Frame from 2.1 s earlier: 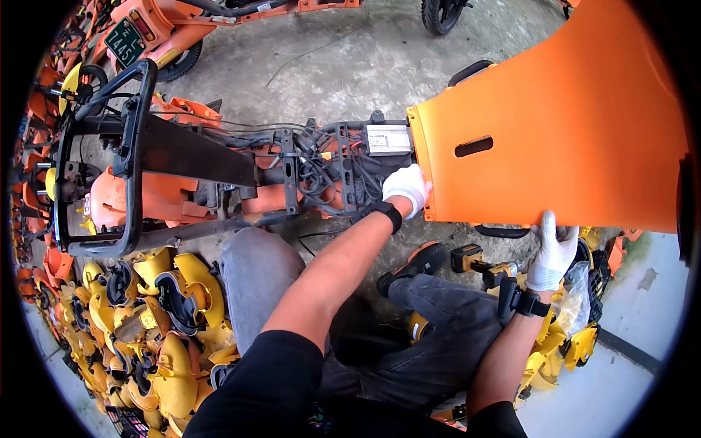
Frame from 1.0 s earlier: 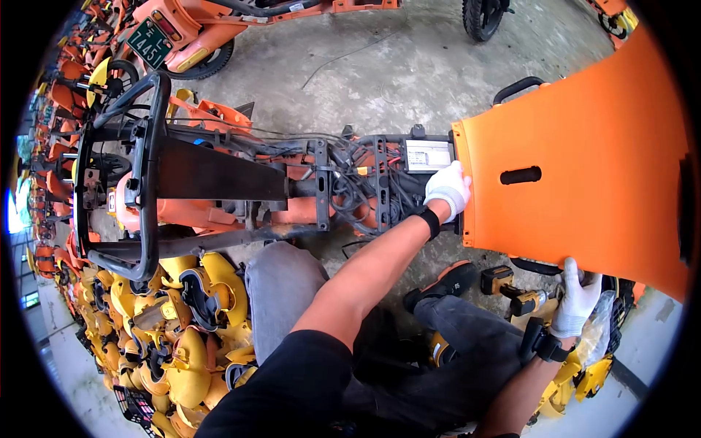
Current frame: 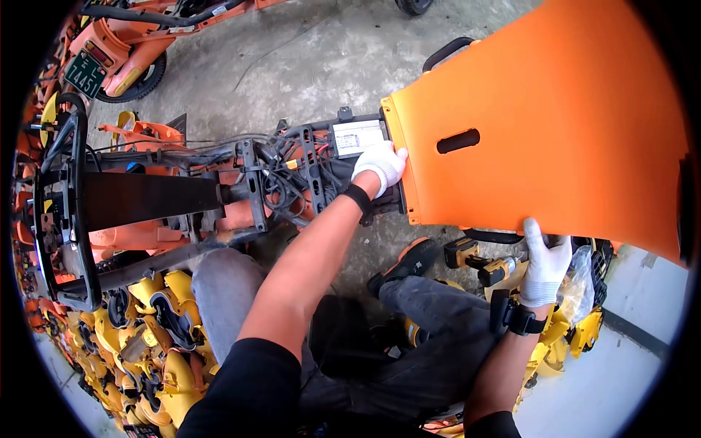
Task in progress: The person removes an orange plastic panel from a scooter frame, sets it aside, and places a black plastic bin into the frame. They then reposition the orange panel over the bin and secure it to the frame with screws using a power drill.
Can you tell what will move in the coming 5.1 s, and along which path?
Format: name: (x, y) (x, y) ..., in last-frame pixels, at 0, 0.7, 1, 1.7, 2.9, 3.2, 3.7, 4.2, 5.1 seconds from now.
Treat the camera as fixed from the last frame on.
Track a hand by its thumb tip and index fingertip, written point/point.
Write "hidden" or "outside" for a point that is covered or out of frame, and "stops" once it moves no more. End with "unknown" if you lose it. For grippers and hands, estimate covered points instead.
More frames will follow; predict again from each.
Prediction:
orange plastic panel: (548, 131) (555, 131) (558, 125) (535, 129) (520, 160) (517, 161) (521, 147) (526, 137) (537, 136)
right hand: (533, 214)/(546, 205) (546, 217)/(574, 203) (546, 210)/(574, 198) (523, 214)/(553, 197) (420, 212)/(421, 217) (418, 211)/(418, 215) (416, 211)/(418, 212) (419, 212)/(420, 214) (428, 204)/(433, 206)

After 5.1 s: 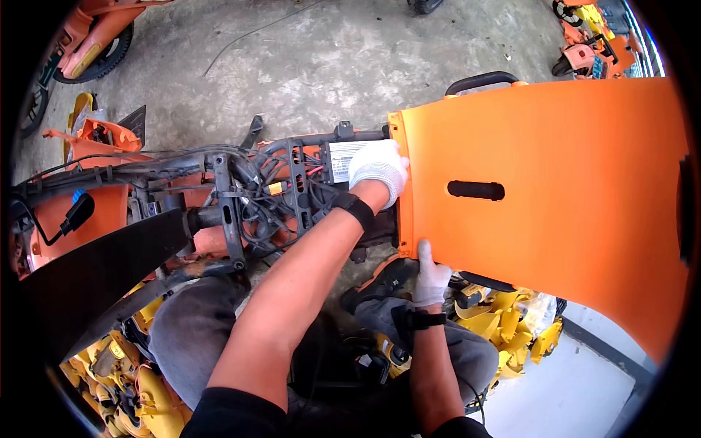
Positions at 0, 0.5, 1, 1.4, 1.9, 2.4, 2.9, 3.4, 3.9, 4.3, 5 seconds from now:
orange plastic panel: (550, 192) (544, 191) (541, 189) (536, 191) (539, 192) (544, 190) (542, 189) (541, 190) (544, 218) (534, 244) (535, 225)
left hand: (407, 159)/(392, 158) (406, 158)/(392, 159) (407, 157)/(392, 156) (410, 158)/(391, 156) (408, 156)/(390, 156) (408, 156)/(391, 158) (409, 156)/(393, 157) (409, 157)/(392, 156) (407, 153)/(390, 149) (402, 151)/(385, 146) (409, 157)/(391, 151)
right hand: (424, 239)/(426, 238) (421, 240)/(427, 234) (422, 241)/(428, 235) (417, 243)/(423, 238) (418, 242)/(422, 237) (418, 241)/(423, 235) (417, 243)/(421, 235) (416, 241)/(421, 234) (399, 278)/(409, 265) (434, 273)/(441, 282) (459, 270)/(450, 270)

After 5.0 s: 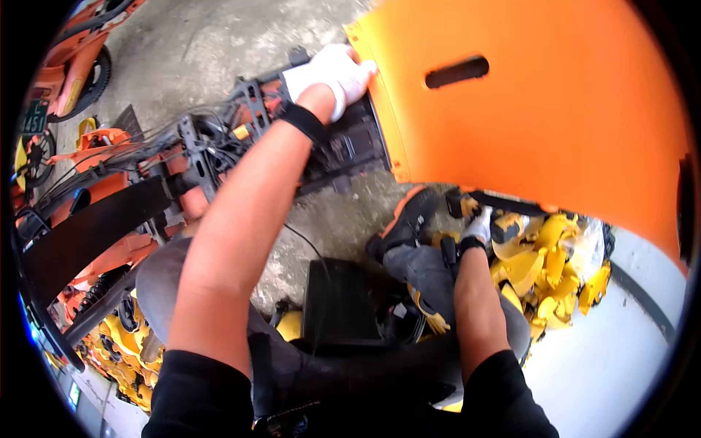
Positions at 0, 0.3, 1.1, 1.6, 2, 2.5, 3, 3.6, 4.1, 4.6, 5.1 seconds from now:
orange plastic panel: (537, 93) (539, 76) (584, 66) (589, 73) (572, 85) (563, 96) stops
yellow and black DeWalt power drill: (487, 219) (484, 213) (536, 276) (537, 342) (556, 432) outside outside hidden outside hidden hidden
left hand: (376, 64)/(359, 64) (367, 58)/(357, 65) (367, 51)/(359, 61) (366, 50)/(356, 60) (361, 50)/(353, 58) (356, 62)/(359, 63) (385, 210)/(393, 212) (387, 221)/(412, 213) (416, 192)/(411, 228) (407, 199)/(408, 239) (407, 208)/(418, 224)
right hand: (489, 201)/(479, 202) (492, 201)/(484, 198) (557, 244)/(556, 228) (551, 293)/(563, 268) (529, 342)/(544, 305) (487, 328)/(503, 295) (450, 341)/(464, 313) (439, 353)/(457, 318) (435, 337)/(454, 305) (433, 325)/(447, 300) (437, 327)/(451, 297)

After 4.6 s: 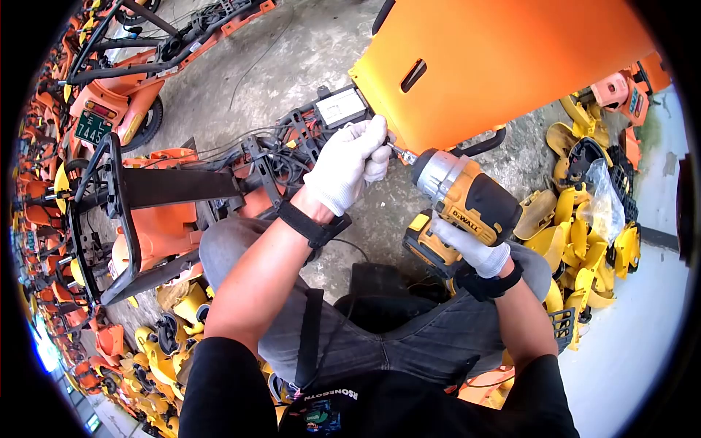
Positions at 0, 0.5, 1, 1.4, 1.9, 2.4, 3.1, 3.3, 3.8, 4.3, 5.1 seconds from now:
orange plastic panel: (484, 60) (484, 60) (484, 60) (484, 60) (484, 60) (484, 60) (484, 60) (484, 60) (494, 95) (489, 77) (481, 67)
yellow and black DeWalt power drill: (460, 211) (463, 211) (465, 211) (447, 214) (445, 197) (439, 188) (439, 175) (445, 167) (446, 164) stops
small dark screw: (390, 145) (393, 144) (398, 142) (394, 161) (408, 158) (408, 158) (411, 157) (408, 156) (399, 151) stops
left hand: (381, 114)/(388, 136) (384, 123)/(395, 135) (392, 133)/(404, 133) (383, 156)/(392, 162) (401, 150)/(408, 156) (400, 150)/(404, 153) (400, 152)/(405, 157) (403, 148)/(405, 158) (390, 139)/(391, 146) (385, 111)/(382, 113) (378, 106)/(374, 110)
right hand: (437, 224)/(441, 201) (441, 226)/(444, 200) (445, 221)/(446, 200) (429, 228)/(434, 203) (428, 206)/(436, 191) (424, 195)/(432, 184) (431, 184)/(434, 173) (433, 176)/(431, 159) stops

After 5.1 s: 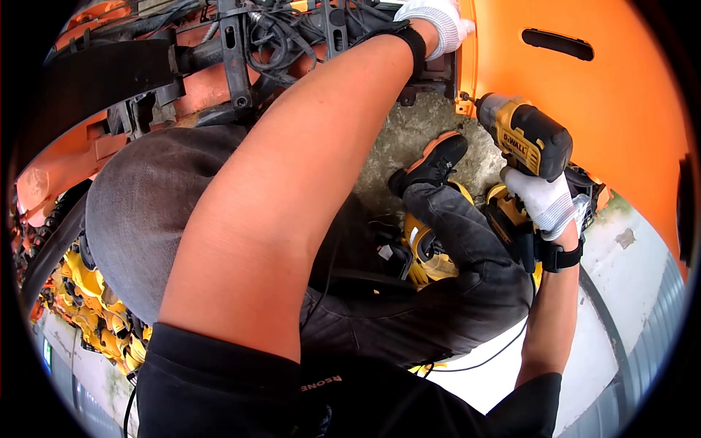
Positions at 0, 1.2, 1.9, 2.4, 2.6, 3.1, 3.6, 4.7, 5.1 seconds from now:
orange plastic panel: (602, 93) (607, 92) (609, 87) (602, 94) (593, 101) (595, 94) (606, 88) (591, 88) (577, 101)
yellow and black DeWalt power drill: (526, 159) (525, 159) (523, 165) (525, 210) (491, 214) (529, 178) (583, 238) (562, 214) (548, 216)
left hand: (470, 24)/(451, 20) (472, 23)/(455, 19) (476, 21)/(452, 20) (473, 21)/(447, 20) (474, 22)/(449, 19) (472, 24)/(447, 19) (470, 10)/(446, 14) outside outside
right hand: (508, 171)/(510, 145) (508, 172)/(512, 144) (504, 179)/(521, 139) (507, 218)/(507, 192) (488, 220)/(496, 181) (514, 187)/(524, 152) (571, 222)/(604, 201) (536, 221)/(570, 181) (531, 224)/(542, 200)

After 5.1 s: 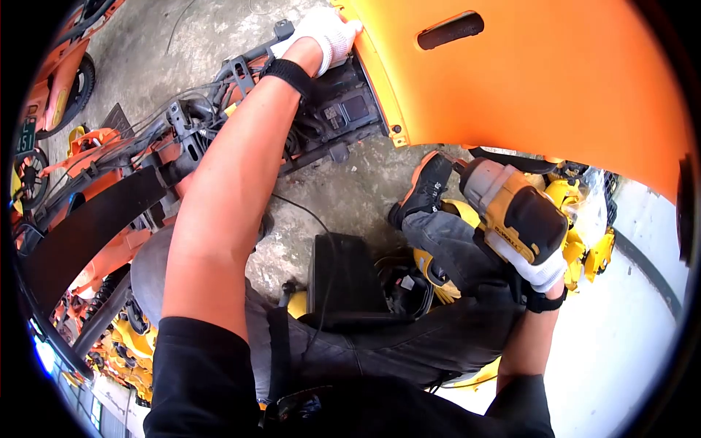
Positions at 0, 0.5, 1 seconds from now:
yellow and black DeWalt power drill: (515, 219) (486, 217) (472, 188)
right hand: (496, 234)/(504, 204) (475, 226)/(476, 196) (451, 202)/(452, 173)

